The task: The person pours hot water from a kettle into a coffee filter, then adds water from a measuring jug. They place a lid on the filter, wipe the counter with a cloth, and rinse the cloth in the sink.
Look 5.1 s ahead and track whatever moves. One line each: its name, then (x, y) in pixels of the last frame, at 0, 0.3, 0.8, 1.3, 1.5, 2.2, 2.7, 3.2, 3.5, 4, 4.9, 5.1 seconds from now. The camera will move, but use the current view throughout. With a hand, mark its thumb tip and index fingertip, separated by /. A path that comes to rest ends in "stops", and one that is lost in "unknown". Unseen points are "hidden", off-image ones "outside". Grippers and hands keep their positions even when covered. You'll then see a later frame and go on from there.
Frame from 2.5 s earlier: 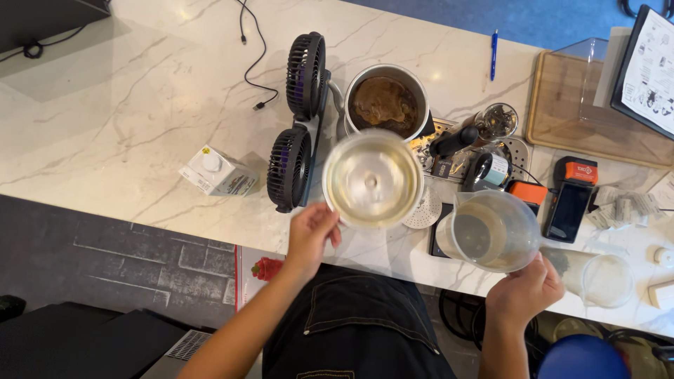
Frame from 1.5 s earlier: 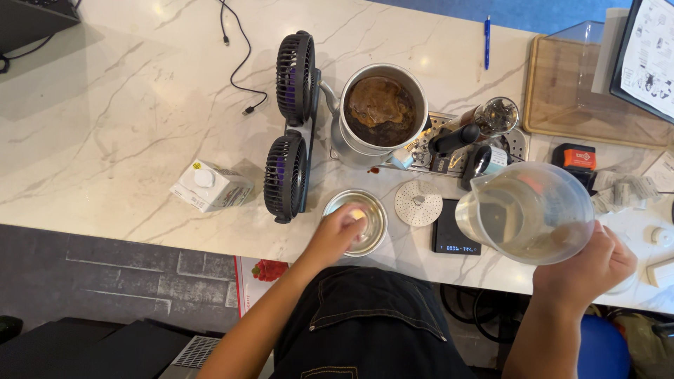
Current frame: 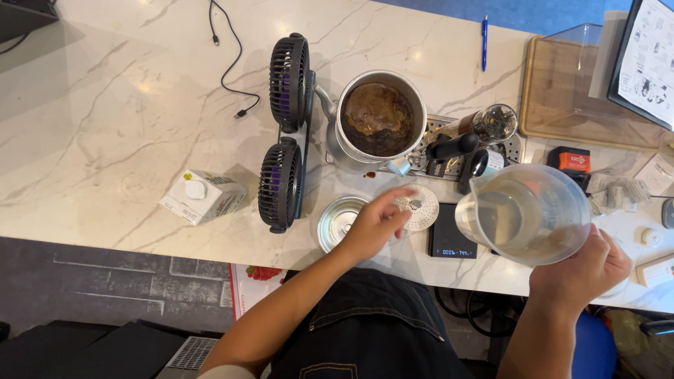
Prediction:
clear plastic measuring jug: (524, 215) (526, 203) (566, 169) (570, 75) (500, 78) (451, 88) (454, 91) (464, 96) (463, 102) (457, 101) (426, 81) (420, 73)
left hand: (410, 214)/(417, 192) (384, 240)/(377, 245) (411, 238)/(407, 236) (380, 234)/(377, 234) (380, 224)/(378, 224) (380, 216)/(378, 218) (382, 218)/(380, 219) (384, 221)/(381, 221) (384, 222)/(382, 222) (381, 221)/(378, 217) (370, 215)/(369, 198) (368, 214)/(369, 198)
right hand: (588, 232)/(567, 248) (596, 216)/(568, 232) (647, 187)/(619, 199) (671, 44)/(639, 73) (574, 32)/(554, 44) (489, 39)/(509, 44) (491, 45)/(512, 52) (502, 53)/(520, 58) (501, 57)/(523, 61) (493, 52)/(519, 54) (463, 26)/(488, 34) (458, 19)/(476, 29)

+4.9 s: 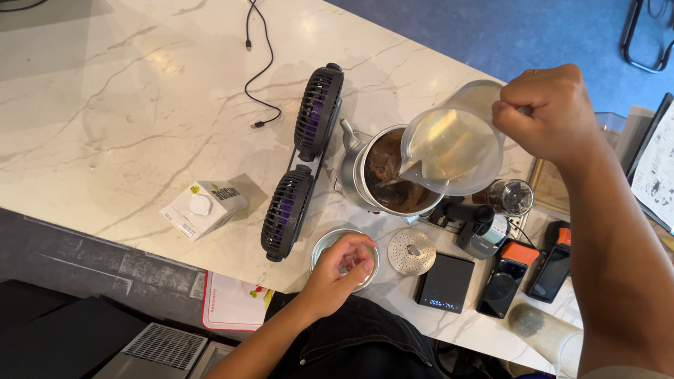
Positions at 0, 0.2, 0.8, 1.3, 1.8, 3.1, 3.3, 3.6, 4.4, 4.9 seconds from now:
clear plastic measuring jug: (454, 146) (449, 137) (450, 119) (468, 115) (489, 122) (516, 167) (502, 173) (483, 171) (483, 129) (511, 149)
right hand: (503, 105)/(526, 120) (500, 97)/(515, 111) (507, 85)/(517, 95) (524, 80)/(540, 100) (550, 90)/(564, 111) (570, 139)/(582, 159) (557, 142)/(567, 159) (539, 140)/(560, 159) (539, 100)/(552, 127) (566, 123)/(569, 147)

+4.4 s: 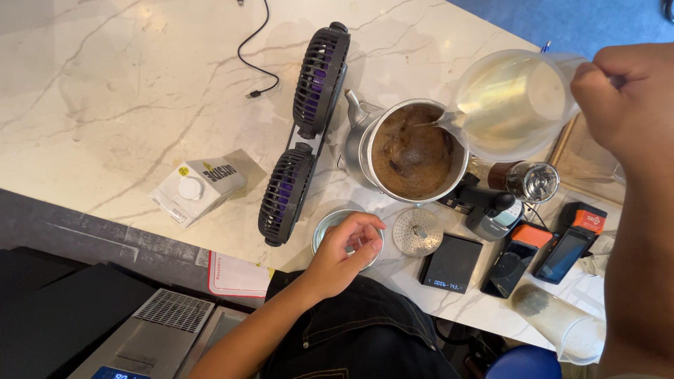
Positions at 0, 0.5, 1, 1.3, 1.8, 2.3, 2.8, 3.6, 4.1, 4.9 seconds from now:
clear plastic measuring jug: (510, 104) (539, 128) (512, 153) (509, 129) (618, 127) (475, 220) (419, 252) (400, 224) (407, 188) (404, 164)
left hand: (378, 245)/(381, 230) (380, 248)/(384, 232) (380, 249)/(382, 233) (376, 249)/(379, 233) (387, 275)/(392, 257) (459, 375)/(460, 342) (397, 316)/(394, 304) (362, 246)/(352, 244) (390, 201)/(364, 198) (408, 172)/(376, 168)
right hand: (583, 71)/(593, 104) (610, 99)/(609, 126) (579, 119)/(591, 141) (588, 106)/(581, 133) outside (482, 307)/(458, 293) (373, 321)/(379, 304) (445, 281)/(440, 272) (437, 270)/(433, 262) (424, 263)/(421, 256)

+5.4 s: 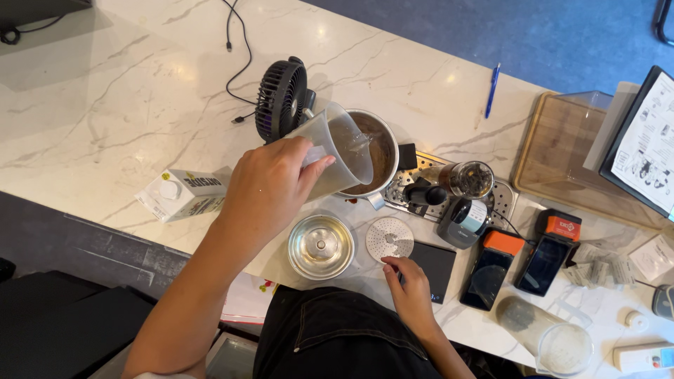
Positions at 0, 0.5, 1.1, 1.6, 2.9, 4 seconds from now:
clear plastic measuring jug: (326, 158) (331, 165) (324, 180) (326, 173) (320, 179) (275, 194)
left hand: (332, 161)/(302, 166) (339, 175)/(309, 175) (340, 191)/(311, 191) (344, 180)/(314, 182) (348, 187)/(317, 187) (294, 203)/(263, 207)
right hand: (386, 268)/(384, 261) (385, 269)/(385, 263) (395, 277)/(388, 257) stops

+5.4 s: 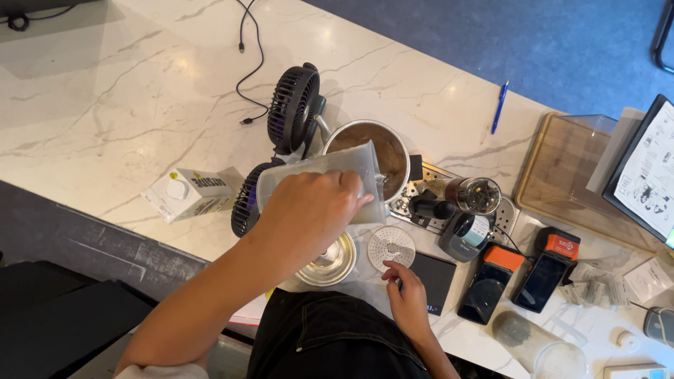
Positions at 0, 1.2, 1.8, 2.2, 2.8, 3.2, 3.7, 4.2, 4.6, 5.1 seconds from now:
clear plastic measuring jug: (326, 186) (323, 152) (317, 184) (289, 188) (313, 147) (310, 165) (282, 175) (303, 175) (299, 156) (303, 176)
left hand: (370, 204)/(338, 199) (350, 158)/(322, 153) (359, 201)/(329, 195) (330, 203)/(300, 196) (357, 161)/(331, 151) (357, 183)/(333, 170) (333, 191)/(303, 181) (351, 189)/(330, 177) (349, 169)/(321, 156) (355, 189)/(334, 183)

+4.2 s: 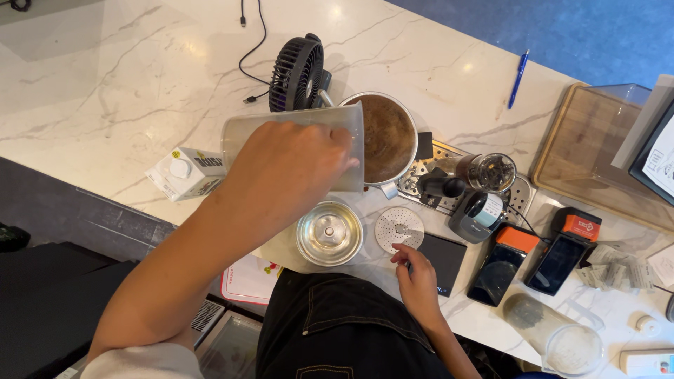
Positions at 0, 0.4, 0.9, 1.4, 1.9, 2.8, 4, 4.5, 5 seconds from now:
clear plastic measuring jug: (297, 146) (292, 126) (298, 148) (320, 137) (346, 102) (231, 337) outside outside hidden
green cleaning cloth: hidden hidden hidden hidden hidden hidden outside outside (374, 337)
left hand: (352, 164)/(330, 152) (350, 143)/(320, 130) (356, 164)/(335, 158) (355, 173)/(354, 170) (350, 166)/(348, 170) (210, 337)/(226, 331) outside outside (322, 350)/(319, 331)
right hand: (402, 265)/(396, 246) (405, 264)/(398, 243) (405, 264)/(398, 244) (406, 265)/(399, 244) (403, 265)/(397, 246) (358, 308)/(350, 303) outside outside (386, 317)/(365, 321)

